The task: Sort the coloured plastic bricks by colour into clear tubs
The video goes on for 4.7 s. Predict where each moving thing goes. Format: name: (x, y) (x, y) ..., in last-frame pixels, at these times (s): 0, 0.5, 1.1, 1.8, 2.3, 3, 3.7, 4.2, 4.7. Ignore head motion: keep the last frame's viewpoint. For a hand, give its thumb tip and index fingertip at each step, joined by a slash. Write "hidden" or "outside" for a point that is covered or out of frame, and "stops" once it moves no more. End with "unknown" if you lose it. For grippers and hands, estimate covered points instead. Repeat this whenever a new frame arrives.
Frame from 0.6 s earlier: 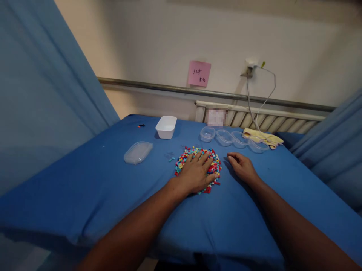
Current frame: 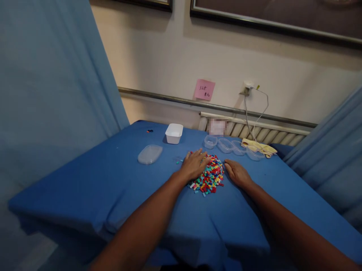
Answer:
larger clear rectangular tub: (255, 154) (255, 154) (255, 154) (250, 150) (258, 152) (249, 154) (246, 154) (246, 155) (242, 154)
small clear square tub: (210, 142) (210, 142) (210, 142) (210, 142) (210, 142) (210, 142) (210, 142) (202, 139) (194, 136)
small clear square tub: (225, 145) (225, 145) (225, 145) (225, 145) (225, 145) (225, 145) (217, 140) (205, 138) (202, 139)
right hand: (225, 165)/(222, 163) (205, 156)/(202, 153) (191, 188)/(188, 168) (244, 149)/(245, 142) (260, 153)/(258, 152) (251, 154)/(250, 150) (250, 155)/(247, 151) (250, 156)/(248, 152) (248, 157)/(244, 153)

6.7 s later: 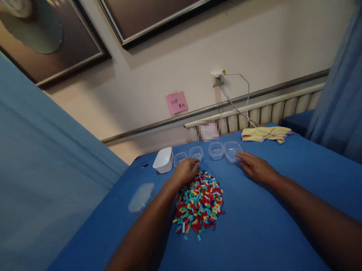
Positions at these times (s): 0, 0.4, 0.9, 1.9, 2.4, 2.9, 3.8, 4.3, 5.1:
pile of coloured plastic bricks: (199, 202) (199, 202) (199, 202) (197, 202) (203, 208) (200, 211) (198, 200) stops
larger clear rectangular tub: (233, 151) (232, 152) (233, 152) (240, 172) (241, 169) stops
left hand: (199, 164)/(200, 163) (213, 158)/(217, 154) (193, 174)/(195, 166) (230, 213)/(223, 189) (201, 197)/(200, 180) (194, 191)/(199, 181) (201, 202)/(202, 186) (183, 186)/(186, 177) (197, 194)/(198, 180)
right hand: (242, 162)/(234, 156) (241, 164)/(233, 155) (243, 162)/(237, 153) (256, 178)/(247, 171) (226, 211)/(213, 192) (204, 204)/(198, 184) (207, 213)/(195, 192) (211, 200)/(200, 183) (195, 222)/(192, 187)

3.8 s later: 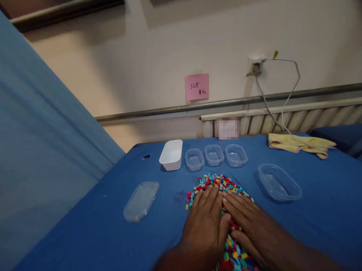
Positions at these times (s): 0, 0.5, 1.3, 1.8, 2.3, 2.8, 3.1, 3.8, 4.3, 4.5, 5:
pile of coloured plastic bricks: (222, 215) (224, 220) (224, 216) (229, 223) (228, 223) (228, 223) (229, 222) (230, 223) (232, 221) stops
left hand: (227, 218)/(226, 195) (202, 192)/(203, 180) (221, 207)/(220, 187) (214, 191)/(215, 180) (218, 194)/(221, 192) (222, 200)/(226, 194) (227, 204)/(229, 191) (210, 187)/(215, 187) (213, 188)/(215, 182) stops
right hand: (232, 234)/(219, 204) (243, 219)/(230, 194) (222, 250)/(216, 197) (235, 206)/(228, 181) (237, 220)/(222, 197) (237, 218)/(224, 199) (240, 213)/(227, 193) (252, 217)/(241, 214) (258, 215)/(249, 212) (255, 225)/(244, 215) (258, 210)/(251, 208)

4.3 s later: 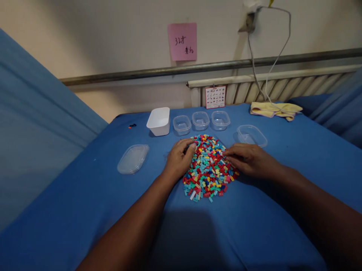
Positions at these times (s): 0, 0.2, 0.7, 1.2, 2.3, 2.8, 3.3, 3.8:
left hand: (194, 146)/(197, 142) (195, 146)/(197, 143) (193, 146)/(196, 144) (193, 146)/(195, 143) (204, 161)/(207, 147) (227, 194)/(226, 163) (197, 151)/(193, 141) (188, 140)/(195, 136)
right hand: (227, 160)/(222, 159) (225, 166)/(217, 162) (228, 156)/(223, 156) (230, 151)/(223, 150) (222, 166)/(217, 168) (226, 163)/(224, 165) (218, 173)/(213, 173) (218, 171)/(212, 170)

